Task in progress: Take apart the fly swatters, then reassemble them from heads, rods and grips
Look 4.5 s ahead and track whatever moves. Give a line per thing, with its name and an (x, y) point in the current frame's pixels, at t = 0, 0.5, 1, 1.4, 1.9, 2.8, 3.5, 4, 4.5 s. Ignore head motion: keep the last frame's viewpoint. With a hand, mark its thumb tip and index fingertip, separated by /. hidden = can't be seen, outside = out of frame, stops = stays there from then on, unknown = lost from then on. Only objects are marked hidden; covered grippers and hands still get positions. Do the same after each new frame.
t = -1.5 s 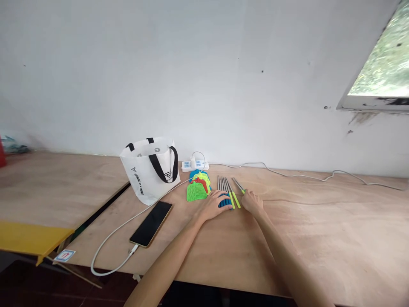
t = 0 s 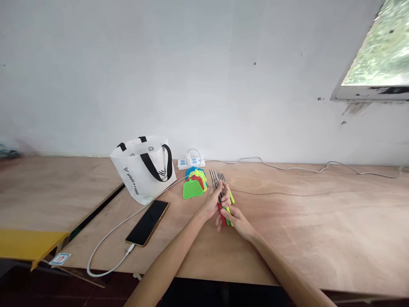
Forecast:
red, green and yellow grips: (225, 217) (231, 242) (231, 224) (232, 214) (227, 217) (246, 213) (238, 218) (224, 218) (268, 197)
bunch of metal rods: (217, 185) (224, 200) (204, 189) (201, 192) (210, 193) (206, 193) (206, 192) (203, 193) (208, 194)
left hand: (224, 181)/(226, 192) (231, 186)/(227, 203) (204, 160)/(202, 174) (201, 169)/(201, 181) (207, 170)/(209, 181) (204, 174)/(207, 184) (205, 173)/(206, 183) (201, 174)/(203, 184) (206, 175)/(207, 185)
right hand: (220, 211)/(219, 219) (228, 226)/(221, 237) unknown

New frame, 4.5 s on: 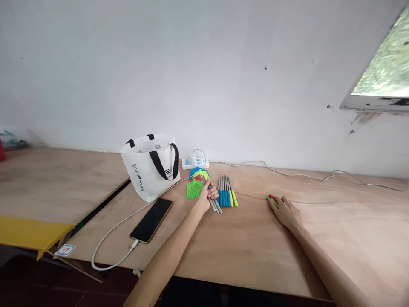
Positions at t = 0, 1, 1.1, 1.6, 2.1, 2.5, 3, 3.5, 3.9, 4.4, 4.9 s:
yellow and blue grips: (233, 199) (233, 199) (233, 199) (233, 199) (233, 199) (233, 199) (231, 198) (232, 200) (235, 189) (222, 214) (234, 225)
bunch of metal rods: (212, 195) (216, 198) (216, 195) (231, 179) (240, 187) (239, 186) (233, 185) stops
bunch of metal rods: (228, 182) (228, 182) (228, 182) (228, 182) (228, 182) (228, 182) (228, 182) (228, 183) (229, 176) (218, 183) (230, 187)
left hand: (211, 176)/(212, 186) (217, 177)/(217, 187) (215, 176)/(217, 187) (224, 183)/(223, 180) (229, 198)/(223, 184) (230, 199)/(225, 186) (225, 198)/(226, 188) (223, 196)/(225, 188) (217, 185)/(216, 180) (227, 181)/(227, 192) (239, 177)/(236, 190)
right hand: (270, 201)/(271, 198) (253, 200)/(250, 200) (238, 202)/(235, 206) (237, 190)/(235, 200) (245, 193)/(246, 191) (244, 193)/(243, 191) (229, 195)/(230, 190) (229, 195)/(230, 191) (229, 191)/(230, 183) (217, 210)/(217, 217) (231, 212)/(228, 222)

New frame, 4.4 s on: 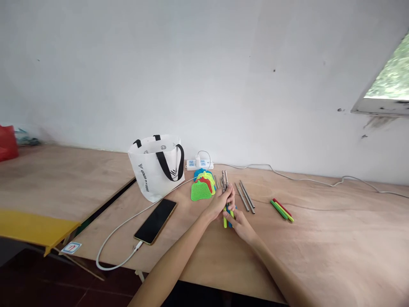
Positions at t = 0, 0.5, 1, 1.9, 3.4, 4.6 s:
yellow and blue grips: (228, 218) (241, 230) (254, 235) (268, 205) (272, 211) (272, 211)
bunch of metal rods: (225, 186) (241, 191) (255, 193) (222, 192) (241, 185) (243, 193)
bunch of metal rods: (217, 183) (217, 183) (217, 183) (217, 183) (223, 181) (226, 184)
left hand: (234, 184)/(233, 195) (246, 180)/(242, 193) (258, 184)/(253, 196) (225, 187)/(223, 195) (230, 196)/(232, 191) (219, 191)/(217, 185)
right hand: (222, 213)/(222, 220) (238, 217)/(233, 226) (248, 224)/(245, 236) (267, 205)/(266, 207) (240, 206)/(235, 200) (226, 198)/(229, 187)

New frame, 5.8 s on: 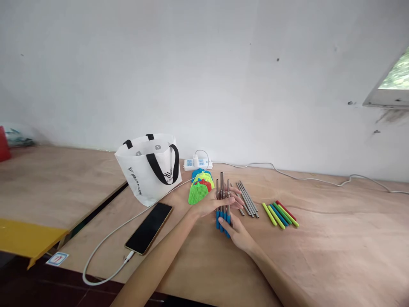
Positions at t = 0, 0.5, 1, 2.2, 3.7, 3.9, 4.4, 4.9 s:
yellow and blue grips: (275, 216) (275, 216) (275, 216) (275, 216) (275, 216) (275, 216) (266, 207) (271, 214)
bunch of blue grips: (223, 223) (225, 223) (225, 230) (234, 284) (283, 203) (281, 203) (261, 210) (264, 214)
bunch of metal rods: (243, 200) (243, 200) (243, 200) (243, 200) (242, 199) (243, 200) (239, 199) (238, 194)
bunch of metal rods: (222, 193) (227, 195) (218, 193) (210, 194) (231, 197) (234, 196) (232, 196) (231, 192)
left hand: (236, 200)/(242, 194) (237, 199)/(239, 207) (226, 182)/(224, 196) (218, 172)/(213, 183) (253, 200)/(248, 191) (258, 200)/(252, 194) (252, 202)/(250, 196) (260, 204)/(258, 201)
right hand: (219, 218)/(215, 218) (220, 222)/(217, 218) (222, 219)/(216, 227) (229, 276)/(219, 290) (278, 199)/(279, 207) (276, 199)/(277, 209) (257, 204)/(262, 204) (268, 199)/(267, 198)

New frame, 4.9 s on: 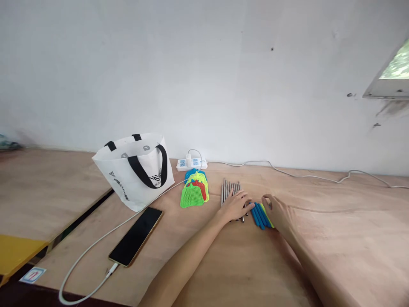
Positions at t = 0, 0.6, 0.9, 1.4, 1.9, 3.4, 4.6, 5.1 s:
left hand: (255, 205)/(254, 202) (255, 206)/(253, 202) (246, 201)/(250, 202) (247, 199)/(249, 201) (247, 199)/(249, 201) (247, 200)/(249, 201) (246, 200)/(246, 202) (241, 195)/(246, 197)
right hand: (264, 200)/(263, 198) (269, 206)/(272, 212) (260, 201)/(260, 208) (283, 203)/(286, 211) (280, 206)/(285, 215) (273, 205)/(277, 213) (252, 220)/(249, 209) (258, 213)/(257, 213)

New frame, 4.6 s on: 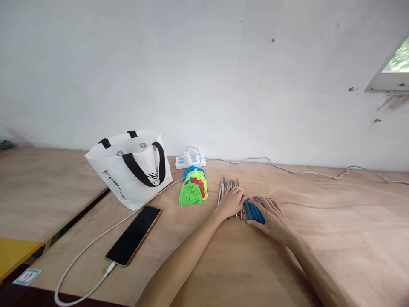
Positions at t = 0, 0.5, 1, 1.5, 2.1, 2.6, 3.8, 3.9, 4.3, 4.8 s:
red, green and yellow grips: hidden hidden (280, 213) (280, 213) (283, 207) (286, 207) (279, 213) (277, 212) (278, 211) (279, 209)
yellow and blue grips: (271, 213) (271, 213) (271, 213) (271, 213) (271, 213) (271, 213) (273, 215) (273, 213) (266, 208) (263, 209)
bunch of blue grips: (254, 211) (260, 211) (261, 213) (261, 213) (261, 213) (261, 213) (249, 202) (249, 202) (254, 209) (253, 209)
left hand: (246, 198)/(246, 200) (240, 192)/(245, 195) (243, 197)/(245, 199) (243, 196)/(245, 199) (243, 197)/(245, 199) (244, 196)/(246, 199) (286, 225)/(272, 199) (286, 224)/(273, 197) (249, 212)/(241, 190) (238, 222)/(237, 194)
right hand: (251, 217)/(248, 206) (258, 210)/(256, 211) (285, 203)/(289, 212) (286, 205)/(292, 215) (282, 209)/(289, 218) (282, 210)/(292, 218) (272, 203)/(267, 198) (274, 201)/(268, 198) (273, 203)/(266, 197) (252, 219)/(246, 208)

